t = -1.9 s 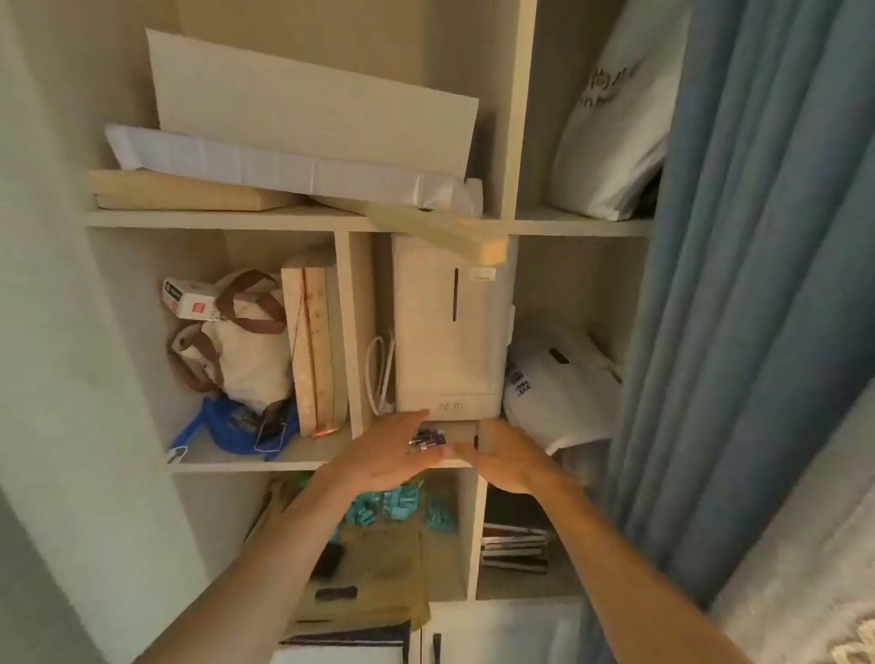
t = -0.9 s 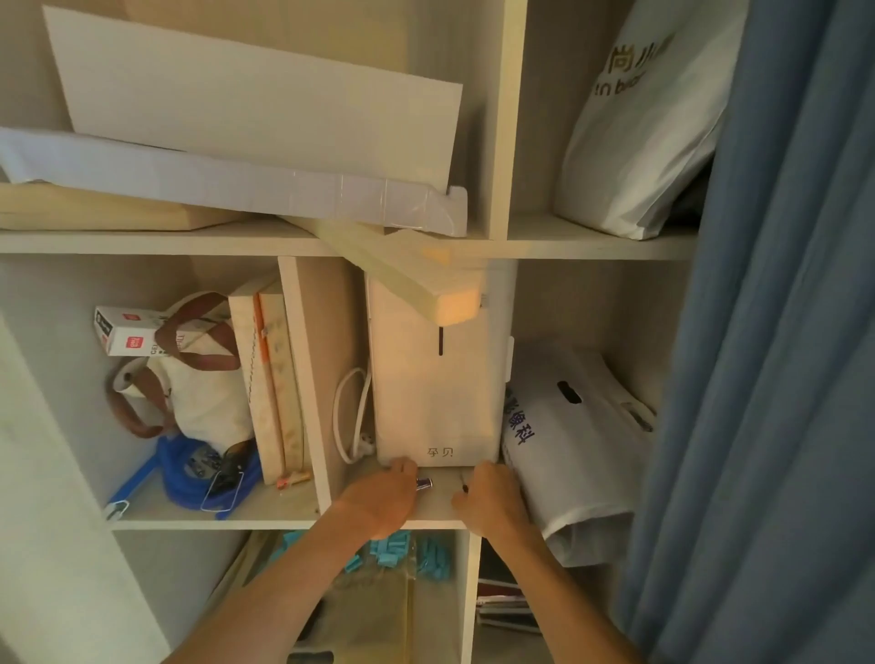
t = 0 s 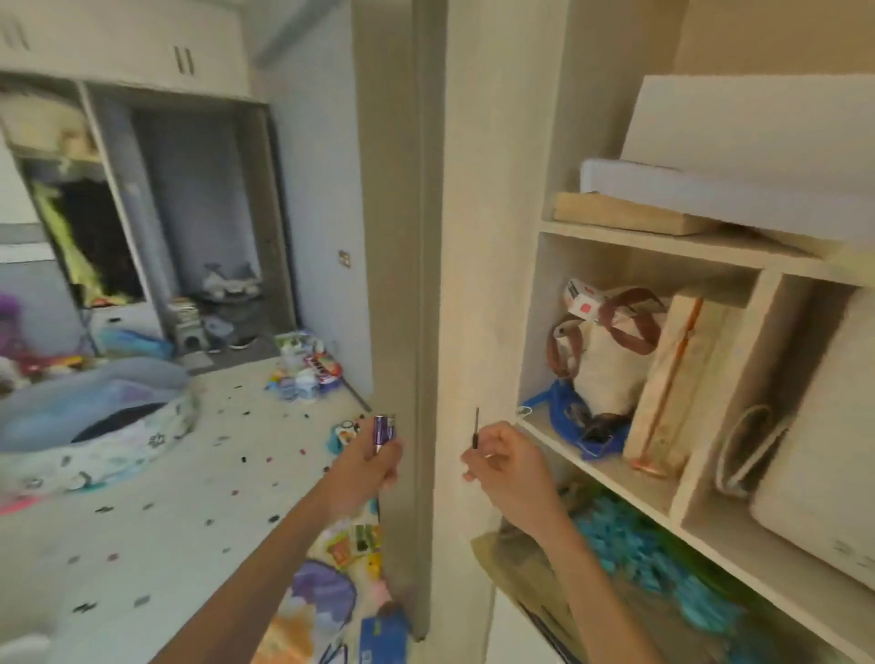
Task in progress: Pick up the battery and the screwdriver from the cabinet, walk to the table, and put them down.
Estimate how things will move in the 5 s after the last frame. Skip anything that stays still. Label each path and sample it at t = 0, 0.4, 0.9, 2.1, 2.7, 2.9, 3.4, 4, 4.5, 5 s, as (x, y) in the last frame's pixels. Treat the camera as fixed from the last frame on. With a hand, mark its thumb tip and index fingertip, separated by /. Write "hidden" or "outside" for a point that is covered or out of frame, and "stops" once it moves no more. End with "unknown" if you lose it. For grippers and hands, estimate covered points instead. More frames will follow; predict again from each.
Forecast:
small black screwdriver: (476, 434) (185, 452) (85, 392) outside outside outside outside outside outside outside
purple battery: (390, 429) (80, 470) (16, 421) outside outside outside outside outside outside outside
purple battery: (383, 430) (71, 476) (8, 426) outside outside outside outside outside outside outside
purple battery: (377, 433) (62, 483) outside outside outside outside outside outside outside outside
left hand: (400, 438)/(390, 450) (86, 481)/(90, 492) (22, 421)/(21, 437) outside outside outside outside outside outside outside
right hand: (470, 456)/(477, 451) (190, 473)/(193, 467) (90, 407)/(95, 406) outside outside outside outside outside outside outside

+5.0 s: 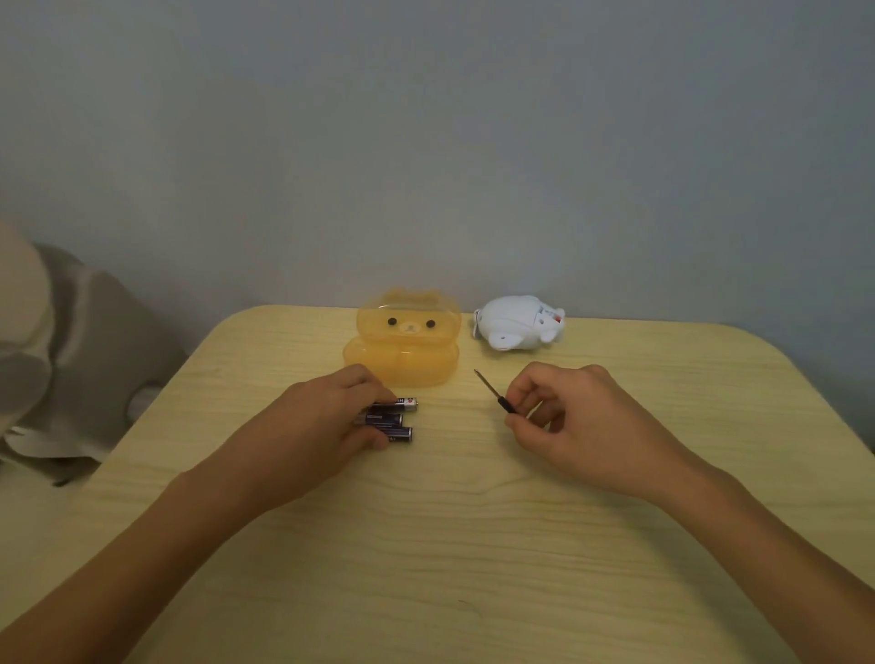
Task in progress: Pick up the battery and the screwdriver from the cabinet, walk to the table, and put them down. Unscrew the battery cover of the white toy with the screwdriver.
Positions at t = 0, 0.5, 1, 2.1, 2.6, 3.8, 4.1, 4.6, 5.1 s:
small black screwdriver: (500, 397) (577, 346) (653, 404) (566, 542) (578, 530) (658, 490) (653, 505) hidden hidden
white toy airplane: (518, 323) (520, 320) (548, 450) (474, 525) (474, 520) (482, 511) (482, 512) (529, 527) (545, 552)
white battery cover: (514, 312) (515, 313) (542, 443) (473, 530) (473, 524) (481, 516) (482, 516) (527, 530) (541, 560)
left hand: (386, 431)/(397, 398) (533, 355)/(522, 279) (576, 505)/(572, 413) (520, 601)/(504, 473) (521, 592)/(502, 468) (512, 582)/(511, 466) (514, 585)/(513, 466) (576, 618)/(538, 474) (588, 612)/(601, 534)
right hand: (512, 420)/(509, 415) (594, 364)/(590, 361) (699, 407)/(673, 395) (590, 531)/(647, 562) (616, 528)/(621, 551) (683, 493)/(670, 498) (673, 517)/(669, 514) (566, 605)/(550, 455) (567, 590)/(544, 485)

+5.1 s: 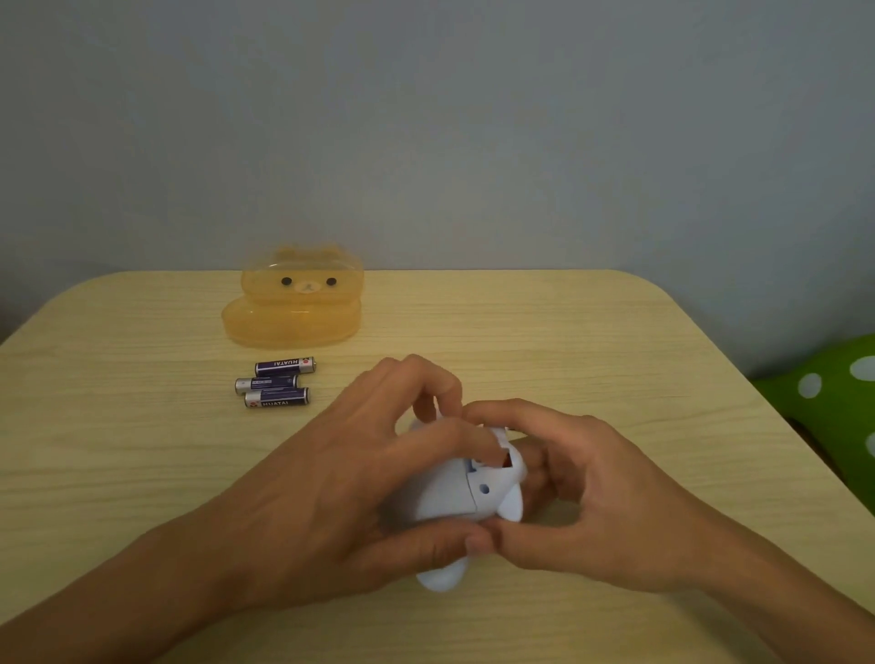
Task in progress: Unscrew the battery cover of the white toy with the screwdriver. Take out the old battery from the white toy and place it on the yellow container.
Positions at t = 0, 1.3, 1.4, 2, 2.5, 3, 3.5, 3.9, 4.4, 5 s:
white toy airplane: (448, 487) (491, 492) (494, 491) (464, 488) (457, 481) (455, 480) (451, 477) (454, 477) (456, 476) (450, 480)
white battery cover: (435, 487) (446, 371) (443, 367) (423, 366) stops
orange battery: hidden (481, 458) (481, 458) (440, 460) (460, 447) (431, 443) (370, 350) (334, 306) (322, 313) (322, 313)
orange battery: hidden (448, 468) (448, 468) (448, 468) (448, 468) (448, 468) (448, 468) (448, 468) (448, 468) (430, 472)
left hand: (490, 537)/(503, 458) (482, 397)/(495, 349) (482, 380)/(494, 339) (488, 487)/(478, 450) (444, 430)/(443, 416) (448, 466)/(460, 432) (365, 363)/(364, 354) (325, 302)/(330, 297) (459, 520)/(469, 474) (482, 512)/(462, 467)
right hand: (474, 524)/(444, 419) (525, 526)/(505, 429) (531, 528)/(509, 429) (495, 513)/(469, 418) (494, 503)/(469, 413) (490, 504)/(468, 412) (484, 507)/(465, 414) (484, 507)/(465, 417) (483, 504)/(462, 411) (477, 508)/(457, 417)

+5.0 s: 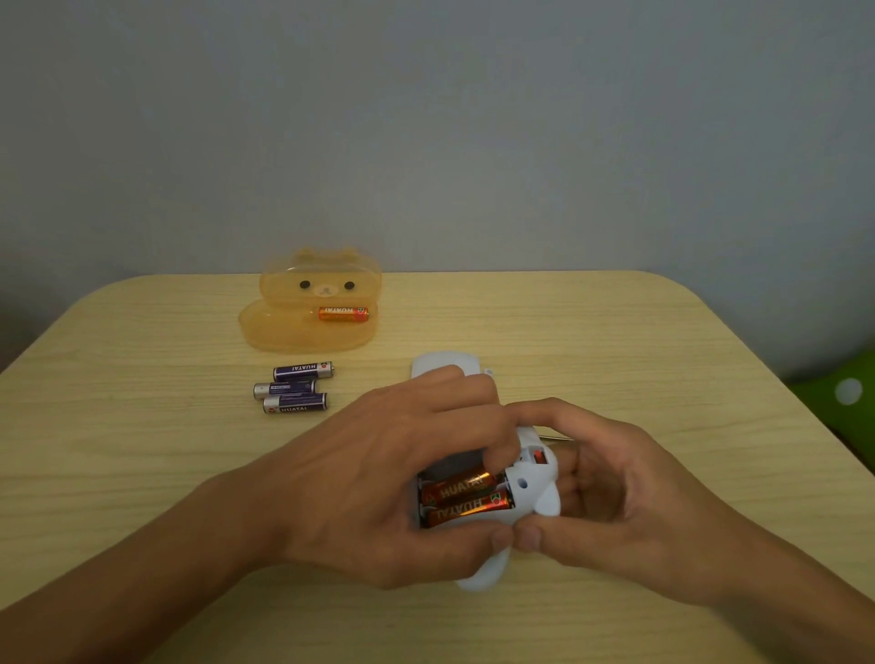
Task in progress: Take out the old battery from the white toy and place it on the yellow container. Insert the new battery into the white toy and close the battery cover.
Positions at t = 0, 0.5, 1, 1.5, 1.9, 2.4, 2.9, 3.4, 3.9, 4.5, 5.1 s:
orange battery: (458, 487) (482, 494) (347, 302) (345, 309) (343, 316) stops
orange battery: (469, 508) (469, 508) (469, 508) (469, 508) (469, 507) (466, 474) (331, 311) (336, 342) stops
purple battery: (304, 371) (304, 371) (304, 371) (304, 371) (304, 371) (304, 371) (304, 371) (307, 372) (366, 400) (453, 442) (468, 455)
left hand: (510, 527)/(489, 480) (465, 509)/(466, 479) (350, 304)/(354, 295) (424, 376)/(425, 360) (503, 572)/(508, 507) (473, 474)/(462, 446) (340, 308)/(349, 293) (332, 373)/(338, 361) (365, 358)/(371, 356) (477, 445)/(490, 434) (368, 386)/(370, 376)
right hand: (504, 523)/(482, 426) (505, 530)/(486, 427) (508, 528)/(489, 430) (512, 520)/(490, 424) (509, 516)/(487, 417) (510, 525)/(489, 425) (513, 524)/(489, 424) (510, 526)/(487, 424) (512, 525)/(490, 425) (509, 518)/(492, 419) (521, 525)/(497, 427)

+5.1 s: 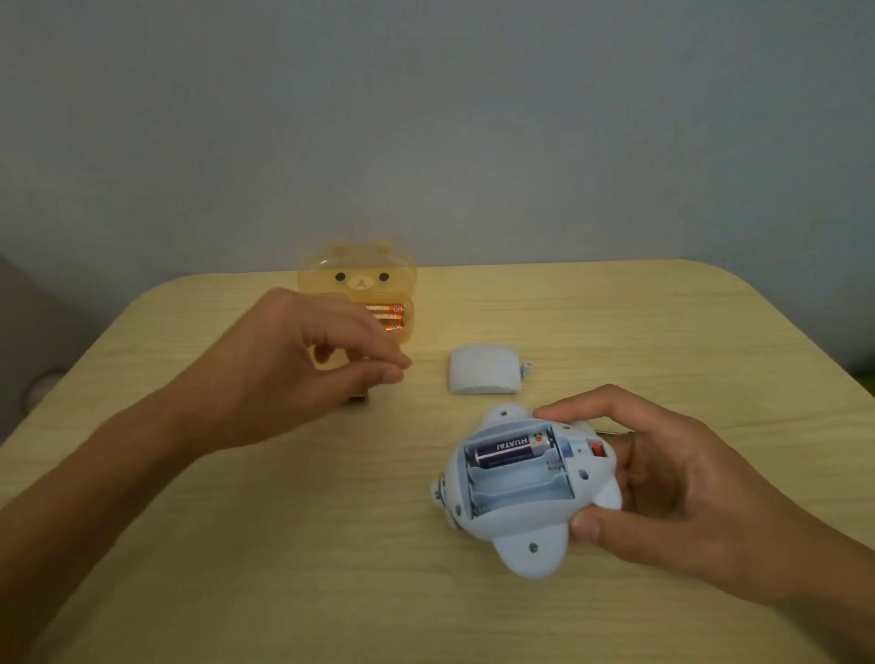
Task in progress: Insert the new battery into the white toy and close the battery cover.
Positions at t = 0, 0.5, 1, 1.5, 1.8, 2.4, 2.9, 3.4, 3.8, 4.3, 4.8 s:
white battery cover: (485, 370) (485, 370) (485, 370) (485, 370) (485, 370) (485, 370) (485, 370) (485, 370) (485, 370) (485, 370) (490, 350)
purple battery: (331, 378) (331, 376) (488, 460) (532, 466) stops
purple battery: (355, 398) (355, 398) (355, 398) (355, 398) (355, 398) (373, 391) (519, 457) (546, 497) (540, 496) (521, 492) (521, 492)
left hand: (409, 378)/(410, 368) (327, 375)/(343, 370) (475, 475)/(494, 460) (523, 490)/(530, 480) (413, 400)/(412, 385) (377, 396)/(383, 372) (518, 477)/(530, 440) (540, 487)/(561, 475) (519, 522)/(547, 507) (480, 349)/(485, 335) (485, 385)/(490, 308)
right hand: (568, 518)/(540, 419) (563, 522)/(535, 422) (558, 517)/(535, 421) (556, 514)/(540, 418) (552, 516)/(537, 423) (555, 510)/(538, 417) (556, 513)/(540, 417) (549, 517)/(537, 422) (553, 518)/(538, 421) stops

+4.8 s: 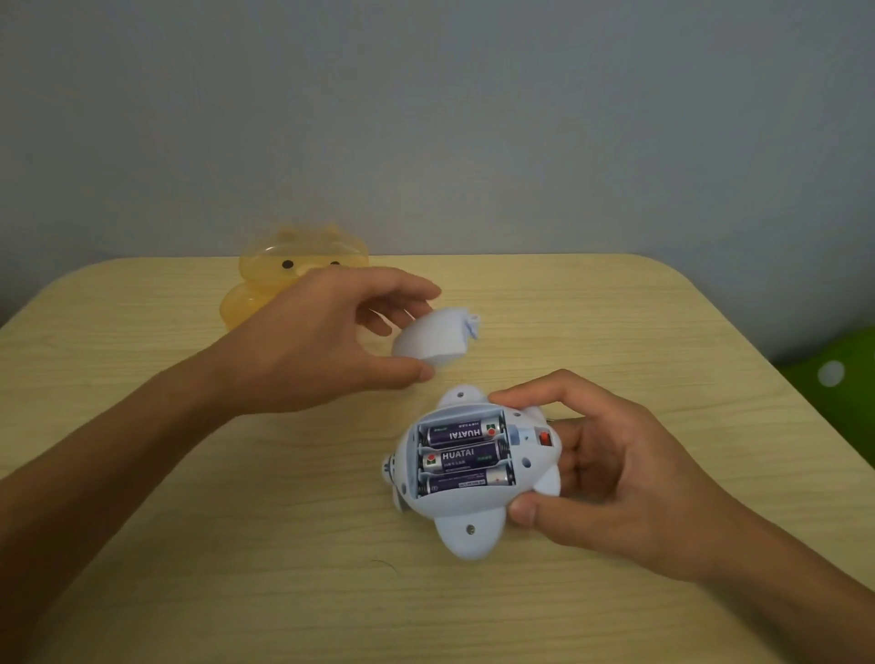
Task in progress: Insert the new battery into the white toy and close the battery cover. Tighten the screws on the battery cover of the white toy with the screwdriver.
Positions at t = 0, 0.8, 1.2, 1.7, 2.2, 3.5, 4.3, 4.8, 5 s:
small black screwdriver: (562, 420) (562, 420) (562, 420) (562, 420) (562, 420) (534, 394) (530, 397) (531, 393) (529, 386)
white toy airplane: (469, 460) (472, 461) (473, 457) (473, 456) (433, 429) (423, 415) (425, 420) (420, 415) (420, 414)
white battery cover: (435, 337) (456, 438) (457, 436) (461, 447) (430, 421) (429, 411) (432, 417) (427, 412) (426, 411)
left hand: (434, 374)/(441, 297) (460, 502)/(471, 395) (471, 513)/(466, 402) (468, 517)/(458, 411) (419, 507)/(430, 374) (415, 486)/(423, 361) (419, 488)/(430, 366) (415, 481)/(423, 361) (415, 482)/(423, 362)
right hand: (501, 502)/(492, 408) (502, 498)/(492, 410) (499, 425)/(490, 409) (517, 434)/(493, 420) (593, 394)/(575, 352) (584, 394)/(560, 385) (569, 370)/(579, 409) (548, 390)/(569, 416) (570, 384)/(540, 379)

